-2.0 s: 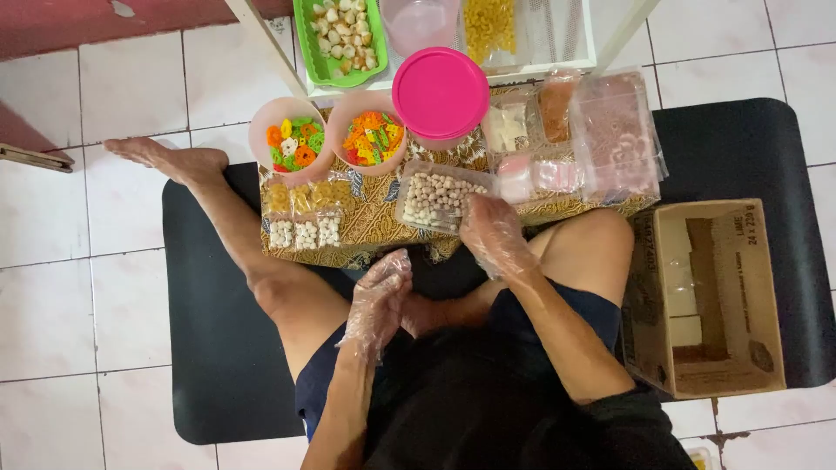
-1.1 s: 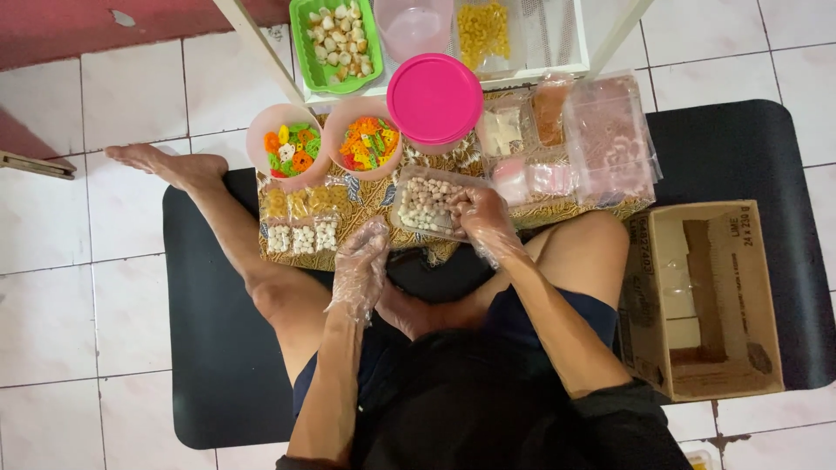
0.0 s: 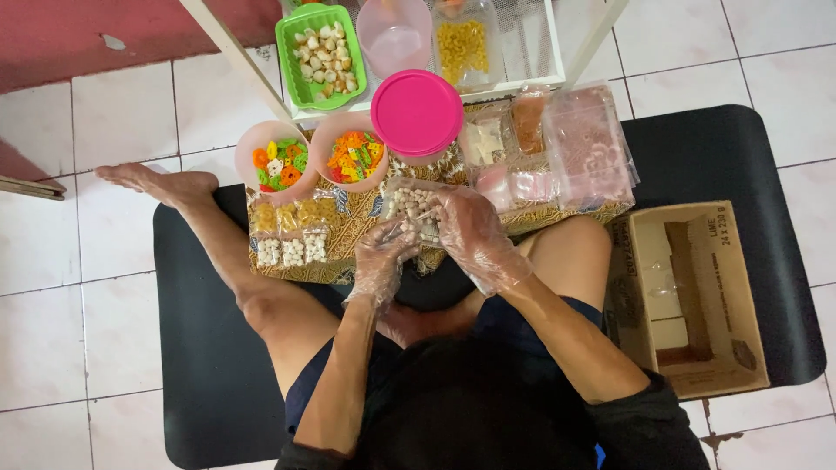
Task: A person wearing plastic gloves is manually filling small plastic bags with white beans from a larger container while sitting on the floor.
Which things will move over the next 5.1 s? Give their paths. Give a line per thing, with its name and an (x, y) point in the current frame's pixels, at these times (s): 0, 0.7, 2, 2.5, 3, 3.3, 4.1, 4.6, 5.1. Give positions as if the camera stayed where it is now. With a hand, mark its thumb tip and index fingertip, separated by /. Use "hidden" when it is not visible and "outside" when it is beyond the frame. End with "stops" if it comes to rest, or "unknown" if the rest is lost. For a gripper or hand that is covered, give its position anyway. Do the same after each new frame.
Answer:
small plastic bag of white beans: (404, 231) (399, 217) (394, 232) (394, 231) (385, 231) (393, 228) (406, 222) (397, 228) (386, 226)
left hand: (417, 235)/(403, 222) (409, 219)/(403, 210) (401, 228)/(394, 217) (401, 229)/(392, 219) (398, 225)/(384, 217) (413, 226)/(394, 213) (404, 224)/(404, 202) (406, 228)/(400, 210) (395, 224)/(389, 209)
right hand: (422, 201)/(432, 209) (417, 201)/(415, 195) (468, 195)/(472, 190) (439, 208)/(442, 209) (458, 194)/(458, 192) (458, 174)/(457, 170) (429, 215)/(415, 202) (464, 160)/(459, 163) (452, 187)/(446, 195)

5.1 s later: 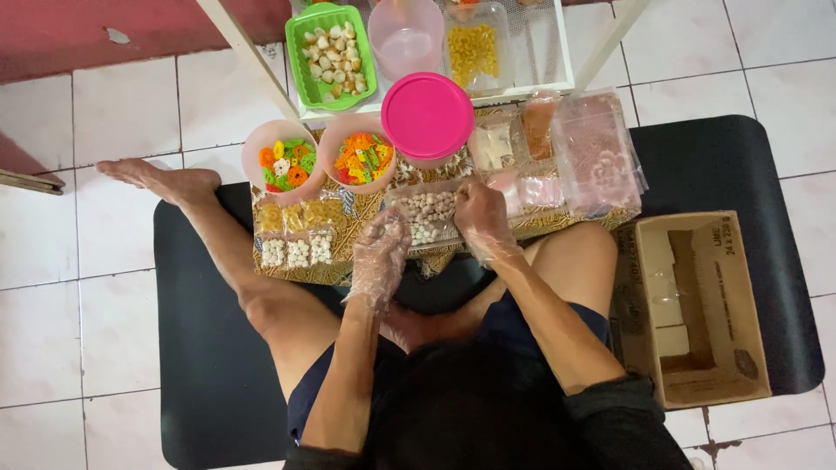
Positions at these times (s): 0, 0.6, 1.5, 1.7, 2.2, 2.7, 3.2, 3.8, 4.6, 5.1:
small plastic bag of white beans: (391, 228) (389, 232) (405, 224) (394, 225) (391, 230) (387, 229) (386, 229) (415, 210) (418, 213) (408, 219)
left hand: (399, 226)/(393, 211) (397, 227)/(388, 217) (423, 233)/(402, 213) (411, 230)/(391, 213) (404, 230)/(385, 214) (399, 227)/(380, 213) (408, 225)/(386, 213) (430, 221)/(405, 204) (419, 223)/(406, 208) (416, 231)/(397, 205)
right hand: (457, 191)/(450, 198) (435, 206)/(431, 203) (441, 192)/(437, 192) (464, 172)/(456, 172) (447, 214)/(445, 215) (443, 207)/(441, 206) (468, 174)/(465, 172) (461, 178)/(458, 174) (451, 195)/(451, 188) (478, 188)/(482, 183)

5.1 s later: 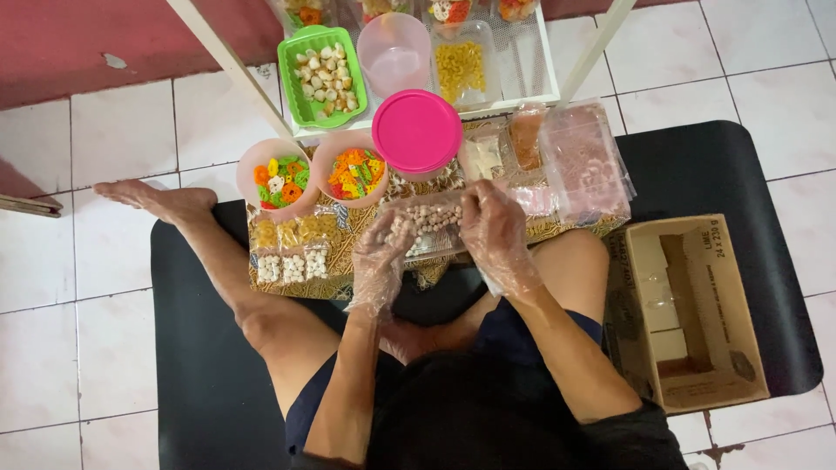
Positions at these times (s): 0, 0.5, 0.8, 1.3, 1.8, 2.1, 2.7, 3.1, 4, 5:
small plastic bag of white beans: (398, 228) (405, 240) (412, 244) (393, 244) (412, 240) (424, 248) (408, 246) (431, 252) (425, 265) (432, 272)
left hand: (407, 241)/(387, 215) (429, 250)/(407, 222) (440, 253)/(419, 224) (409, 247)/(388, 219) (421, 246)/(407, 217) (424, 246)/(425, 228) (413, 241)/(403, 223) (427, 242)/(423, 228) (421, 258)/(413, 243) (427, 261)/(422, 256)
right hand: (465, 197)/(468, 192) (467, 230)/(465, 232) (430, 244)/(432, 235) (463, 206)/(469, 205) (454, 229)/(452, 227) (441, 247)/(442, 233) (483, 211)/(464, 222) (440, 245)/(446, 234) (431, 260)/(433, 248) (447, 258)/(447, 247)

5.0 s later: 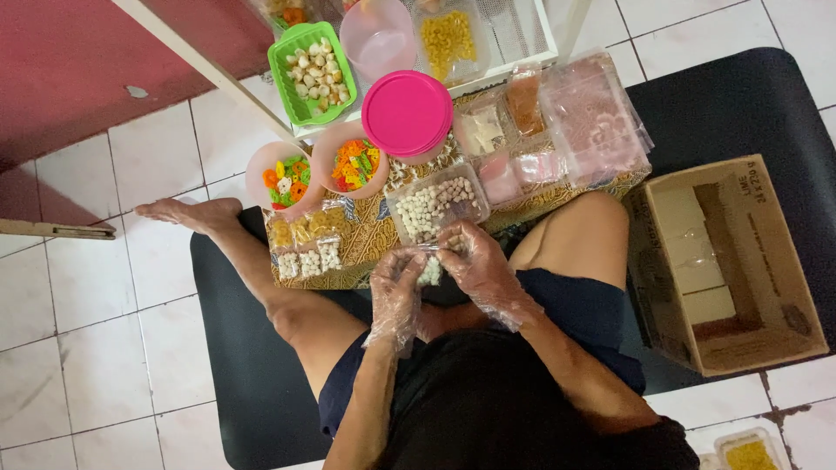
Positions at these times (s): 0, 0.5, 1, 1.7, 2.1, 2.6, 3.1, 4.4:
small plastic bag of white beans: (430, 266) (432, 269) (435, 270) (438, 273) (433, 280) (429, 281) (420, 267) (331, 254)
left hand: (424, 256)/(419, 251) (426, 255)/(422, 251) (432, 263)/(424, 250) (426, 268)/(416, 253) (432, 266)/(416, 250) (423, 268)/(409, 253) (433, 282)/(420, 265) (350, 261)/(338, 253)
right hand: (444, 250)/(444, 239) (441, 255)/(442, 237) (440, 257)/(440, 240) (437, 260)/(439, 243) (437, 262)/(438, 249) (437, 260)/(445, 251) (443, 252)/(445, 244) (536, 202)/(539, 198)

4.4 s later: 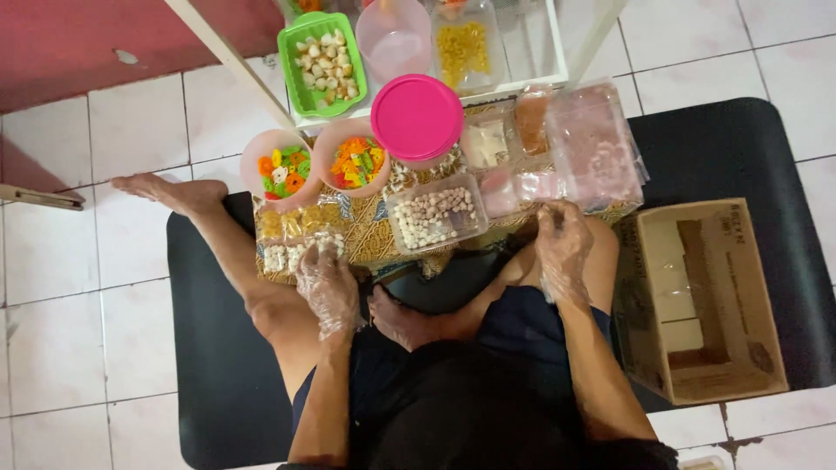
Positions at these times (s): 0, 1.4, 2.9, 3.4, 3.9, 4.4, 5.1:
empty small clear plastic bag: hidden (532, 189) (446, 270) (445, 278) (446, 264) (427, 264) (417, 264)
empty small clear plastic bag: hidden hidden hidden hidden hidden (450, 256) (468, 243)
left hand: (348, 254)/(336, 245) (401, 285)/(385, 264) (457, 285)/(439, 261) (442, 269)/(437, 260) (444, 280)/(436, 259) (457, 276)/(434, 252) (420, 262)/(411, 269)
right hand: (542, 212)/(545, 208) (553, 188)/(548, 187) (450, 265)/(461, 261) (453, 261)/(463, 260) (456, 260)/(463, 259) (461, 251)/(462, 254) (490, 230)/(490, 229)

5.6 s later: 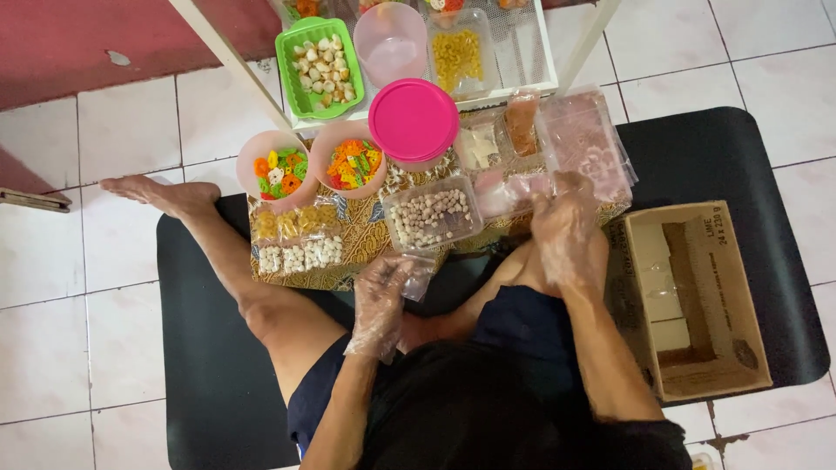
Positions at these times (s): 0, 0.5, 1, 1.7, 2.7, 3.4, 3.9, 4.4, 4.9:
small plastic bag of white beans: (332, 248) (332, 248) (332, 248) (332, 248) (332, 248) (332, 248) (332, 248) (329, 248) (313, 249)
empty small clear plastic bag: (417, 275) (428, 314) (427, 309) (419, 309) stops
small plastic bag of white beans: (313, 253) (313, 253) (313, 253) (313, 253) (313, 253) (304, 252) (294, 254) stops
small plastic bag of white beans: (293, 258) (293, 258) (291, 258) (290, 258) (276, 256) stops
left hand: (419, 253)/(420, 255) (434, 305)/(432, 301) (303, 257)/(292, 256) (298, 260)/(285, 262) (305, 258)/(295, 262) (310, 257)/(297, 260) (321, 252)/(305, 256) (333, 256)/(323, 259) (313, 260)/(305, 255)
right hand: (546, 188)/(548, 180) (443, 295)/(435, 281) (441, 302)/(441, 292) (433, 306)/(433, 294) stops

